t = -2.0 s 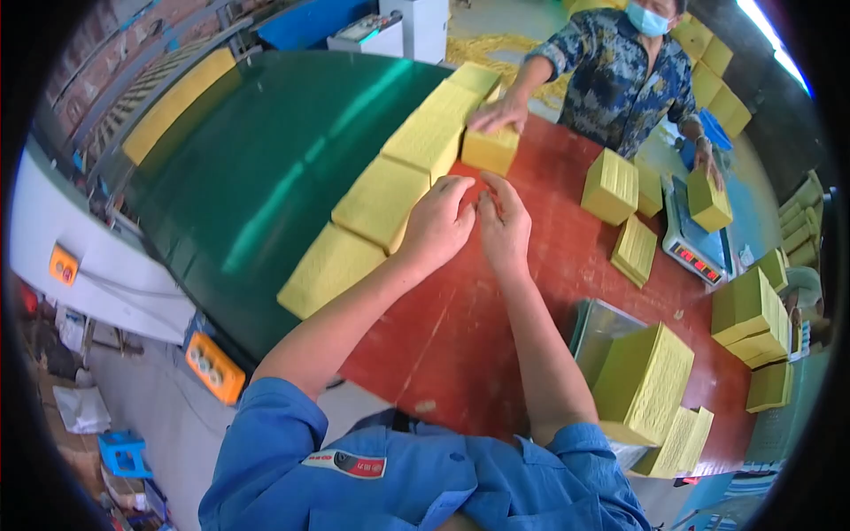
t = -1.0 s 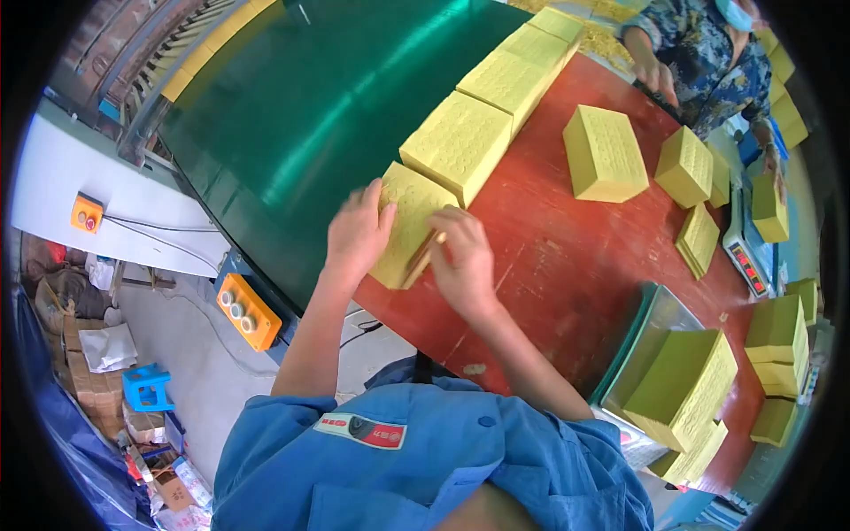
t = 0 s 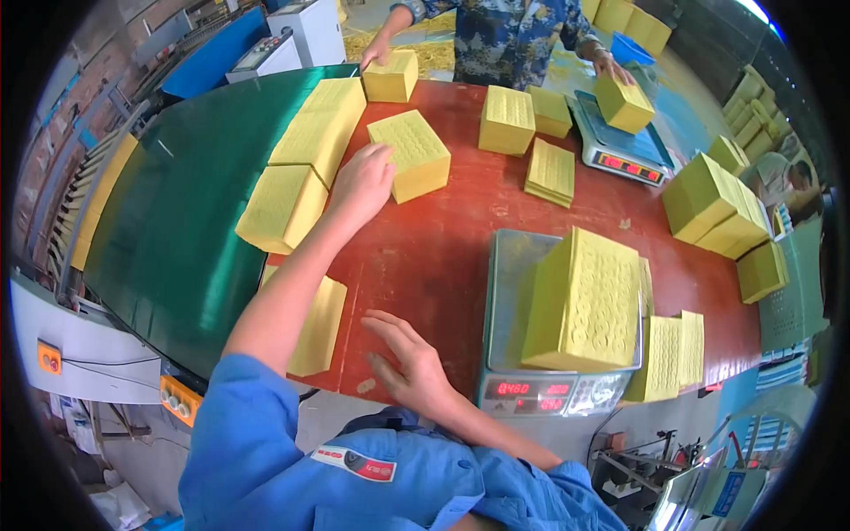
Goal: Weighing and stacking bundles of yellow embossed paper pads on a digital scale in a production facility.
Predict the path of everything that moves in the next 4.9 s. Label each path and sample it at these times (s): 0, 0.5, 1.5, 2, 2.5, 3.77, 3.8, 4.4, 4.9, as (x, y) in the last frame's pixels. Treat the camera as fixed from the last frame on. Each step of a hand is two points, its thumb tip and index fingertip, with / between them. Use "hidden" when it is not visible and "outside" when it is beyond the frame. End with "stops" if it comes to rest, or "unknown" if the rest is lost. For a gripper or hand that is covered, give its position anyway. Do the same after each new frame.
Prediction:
yellow embossed paper bundle: (582, 301) (582, 301) (582, 301) (582, 301) (582, 301) (582, 301) (582, 301) (566, 323) (582, 335)
yellow embossed paper bundle: (412, 154) (424, 159) (414, 363) (402, 390) (402, 399) (608, 276) (607, 276) (598, 240) (610, 270)
left hand: (391, 165)/(390, 150) (419, 132)/(414, 116) (405, 347)/(401, 308) (383, 400)/(378, 375) (373, 419)/(386, 397) (607, 269)/(584, 246) (605, 270)/(581, 246) (560, 248)/(574, 237) (518, 321)/(531, 271)
right hand: (374, 360)/(367, 322) (401, 263)/(406, 219) (424, 394)/(439, 358) (458, 424)/(457, 411) (449, 426)/(440, 408) (641, 307)/(626, 281) (640, 307)/(625, 281) (626, 260)/(601, 243) (667, 307)/(648, 278)

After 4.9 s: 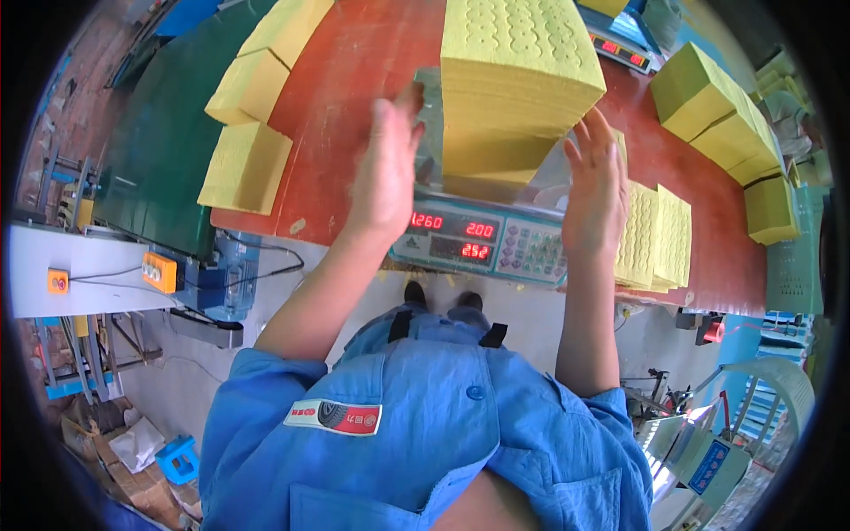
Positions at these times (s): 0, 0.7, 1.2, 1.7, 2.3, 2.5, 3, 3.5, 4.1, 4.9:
yellow embossed paper bundle: (494, 159) (494, 159) (494, 159) (494, 159) (495, 164) (502, 212) (501, 242) (601, 254) (709, 238) (751, 231)
yellow embossed paper bundle: (515, 69) (515, 69) (515, 69) (515, 69) (520, 68) (548, 119) (552, 146) (565, 148) (741, 245) (767, 204)
left hand: (367, 103)/(422, 84) (314, 189)/(367, 153) (351, 116)/(368, 66) outside (451, 89)/(469, 86) (471, 125)/(484, 114) (454, 97)/(507, 111) (538, 61)/(565, 91) (765, 234)/(752, 238) (768, 200)/(757, 190)
right hand: (612, 142)/(591, 114) (613, 226)/(590, 203) (616, 221)/(593, 201) (582, 134)/(562, 122) (564, 132)/(547, 119) (575, 197)/(566, 175) (568, 240)/(554, 228) (604, 253)/(576, 216) (731, 284)/(719, 264) (744, 244)/(745, 245)

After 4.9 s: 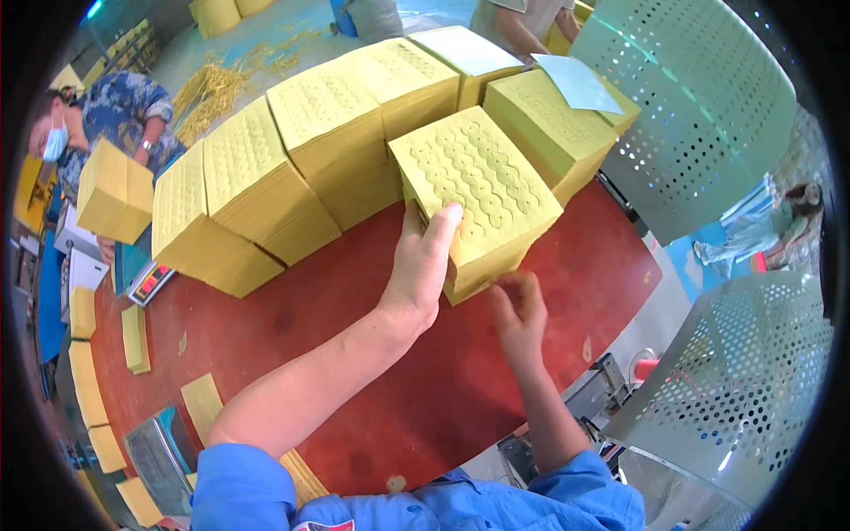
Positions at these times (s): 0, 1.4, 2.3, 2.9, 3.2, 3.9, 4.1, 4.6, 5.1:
yellow embossed paper bundle: (481, 275) (490, 195) stops
yellow embossed paper bundle: (478, 192) (452, 196) stops
yellow embossed paper bundle: (139, 502) (139, 502) (150, 494) (193, 530) outside (141, 462) (137, 469) (144, 475) (144, 475)
left hand: (452, 206)/(443, 188) outside (144, 501)/(138, 497) outside outside (150, 479)/(158, 469) (150, 497)/(151, 486) (134, 516)/(126, 507) (99, 452)/(93, 448)
right hand: (498, 285)/(507, 280) outside (140, 489)/(138, 475) outside/(208, 530) outside (147, 501)/(130, 481) (155, 506)/(134, 488) (138, 510)/(119, 499) (106, 445)/(96, 431)

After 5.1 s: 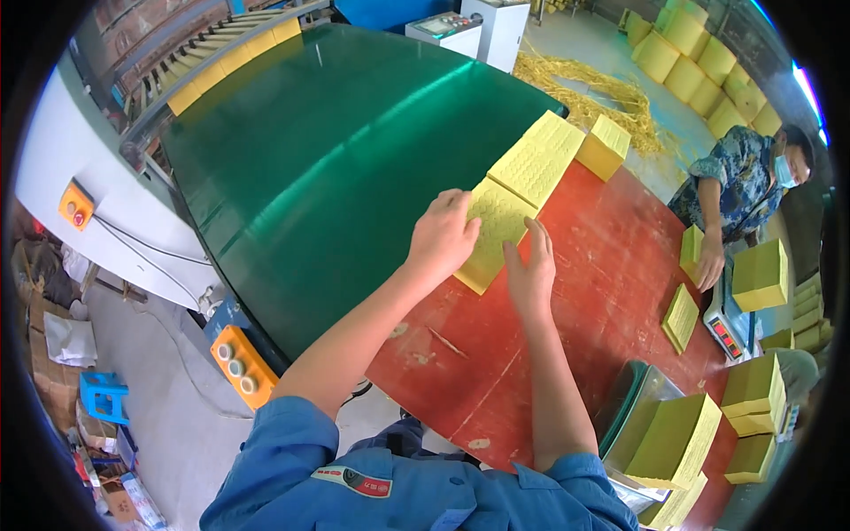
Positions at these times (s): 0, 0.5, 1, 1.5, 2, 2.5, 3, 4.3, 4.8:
yellow embossed paper bundle: (493, 234) (497, 271) (471, 446) (575, 499) (740, 450) (717, 439) (712, 427) (727, 408) (739, 427)
left hand: (474, 218)/(467, 196) (484, 269)/(474, 240) (466, 455)/(475, 423) (559, 491)/(567, 464) (728, 421)/(729, 408) (709, 402)/(703, 405) (711, 404)/(701, 402) (749, 398)/(734, 373) (736, 445)/(743, 363)
right hand: (509, 247)/(527, 221) (500, 293)/(527, 267) (487, 478)/(481, 462) outside unknown

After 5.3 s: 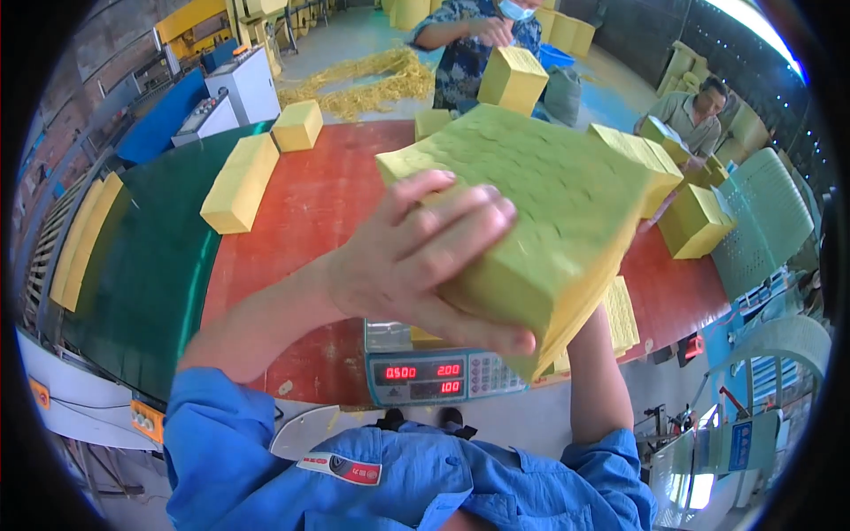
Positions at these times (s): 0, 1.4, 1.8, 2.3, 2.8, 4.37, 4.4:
yellow embossed paper bundle: (432, 337) (432, 337) (432, 337) (432, 337) (454, 316) stops
yellow embossed paper bundle: (525, 226) (476, 229) (476, 226) (469, 222) (459, 233) (480, 273) (480, 273)
left hand: (494, 303)/(536, 329) (417, 243)/(415, 212) (413, 245)/(413, 228) (399, 237)/(416, 230) (390, 244)/(412, 236) (417, 268)/(428, 245) (427, 267)/(439, 246)
right hand: (574, 207)/(527, 207) (559, 202)/(528, 197) (546, 194)/(520, 194) (533, 200)/(503, 198) (511, 217)/(481, 223) (540, 372)/(524, 361) (539, 370)/(523, 359)

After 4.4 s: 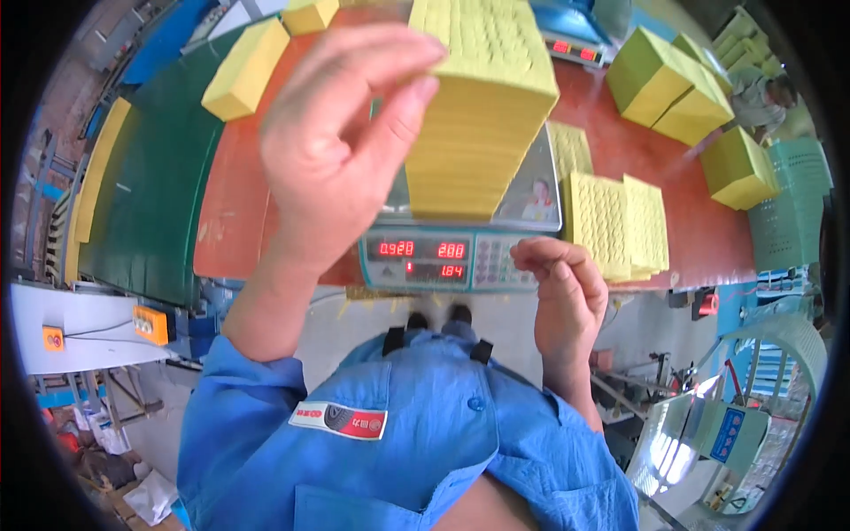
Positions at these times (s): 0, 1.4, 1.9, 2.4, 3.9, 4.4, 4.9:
yellow embossed paper bundle: (458, 183) (458, 183) (458, 183) (458, 183) (458, 183) (458, 183) (463, 220)
yellow embossed paper bundle: (481, 82) (481, 82) (481, 82) (481, 82) (481, 82) (481, 82) (501, 103)
thin bunch of yellow embossed sheets: hidden (484, 46) (493, 30) (485, 152) (640, 208) (650, 228) (650, 228)
left hand: (404, 87)/(419, 57) (367, 106)/(372, 92) (441, 77)/(437, 71) (440, 169)/(457, 158) (642, 279)/(643, 267) (378, 147)/(375, 115) (443, 88)/(451, 38)
right hand: (556, 267)/(538, 248) (555, 98)/(555, 90) (581, 76)/(583, 63) (577, 270)/(605, 218) (649, 238)/(652, 228) (573, 143)/(566, 125) (518, 112)/(492, 104)

